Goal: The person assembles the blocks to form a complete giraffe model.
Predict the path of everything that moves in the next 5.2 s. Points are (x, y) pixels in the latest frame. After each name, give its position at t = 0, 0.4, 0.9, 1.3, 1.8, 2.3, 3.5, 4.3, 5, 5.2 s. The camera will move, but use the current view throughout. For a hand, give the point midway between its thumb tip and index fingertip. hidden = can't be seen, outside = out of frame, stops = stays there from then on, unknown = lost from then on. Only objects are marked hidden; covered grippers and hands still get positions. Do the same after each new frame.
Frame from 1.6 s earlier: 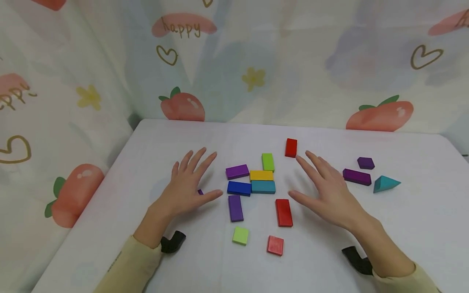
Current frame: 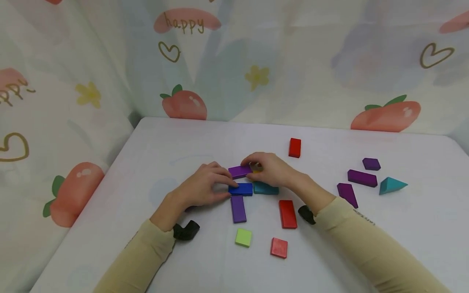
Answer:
bright purple rectangular block: (240, 172) (242, 172) (248, 174) (243, 176) (243, 177) (243, 178) stops
right hand: (252, 170) (254, 172) (260, 174) (256, 178) (256, 176) (256, 177) (283, 190) (280, 196) stops

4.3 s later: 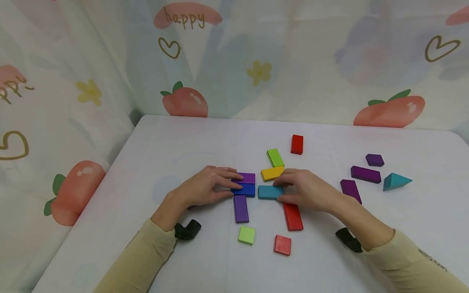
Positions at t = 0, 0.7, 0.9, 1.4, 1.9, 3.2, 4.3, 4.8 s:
right hand: (283, 193) (281, 193) (280, 193) (281, 193) (288, 172) (284, 179) (282, 179) unknown

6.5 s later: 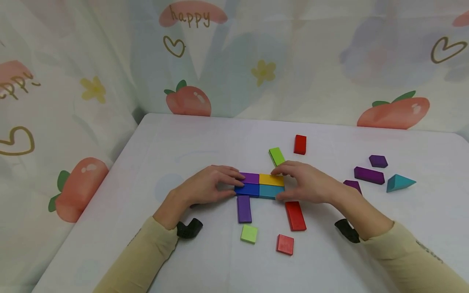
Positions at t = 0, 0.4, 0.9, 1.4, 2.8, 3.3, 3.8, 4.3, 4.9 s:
bright purple rectangular block: (248, 178) (248, 180) (248, 183) (248, 187) (247, 191) stops
dark blue rectangular block: (248, 190) (248, 191) (247, 194) (246, 199) (246, 203) stops
teal rectangular block: (271, 191) (271, 193) (272, 196) (271, 202) (271, 206) stops
yellow rectangular block: (272, 180) (272, 182) (272, 184) (271, 189) (270, 193) stops
violet rectangular block: (244, 209) (244, 209) (242, 213) (240, 219) (240, 224) stops
long red rectangular block: (295, 216) (295, 216) (295, 216) (295, 216) (295, 229) (287, 232) (283, 232) (281, 229) (280, 229)
lime green square block: (249, 234) (249, 234) (249, 234) (249, 242) (249, 247) stops
red square block: (285, 244) (285, 244) (285, 244) (285, 244) (284, 248) (275, 254) stops

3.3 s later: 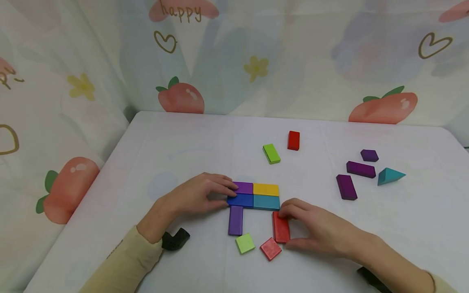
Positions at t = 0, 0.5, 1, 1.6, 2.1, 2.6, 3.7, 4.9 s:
right hand: (287, 232) (288, 231) (287, 218) (279, 207) (279, 207) (279, 207) (278, 211) (277, 211)

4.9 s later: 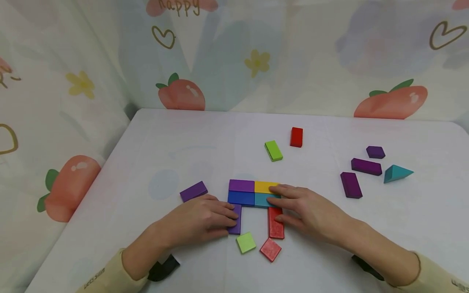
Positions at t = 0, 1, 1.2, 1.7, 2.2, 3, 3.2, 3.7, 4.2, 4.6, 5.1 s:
lime green square block: (245, 243) (249, 247) (249, 247) (241, 253) (238, 249) (233, 242) stops
left hand: (241, 230) (260, 252) (259, 250) (248, 258) (240, 255) (236, 251) (237, 251) (240, 247) (239, 247) (240, 246) (258, 249)

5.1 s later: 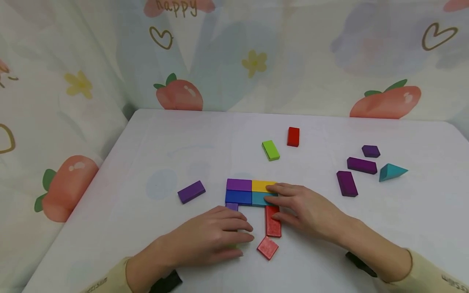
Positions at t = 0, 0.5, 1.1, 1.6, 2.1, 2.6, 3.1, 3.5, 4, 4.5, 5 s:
red square block: (267, 248) (267, 248) (267, 248) (268, 248) (265, 251) (273, 254) (277, 254) (276, 250) (275, 245) stops
left hand: (255, 247) (249, 212) (245, 217) stops
right hand: (277, 208) (277, 207) (274, 218) (275, 246) (273, 253) (281, 259) (286, 258) (284, 255) (283, 250) (283, 250) (287, 231)

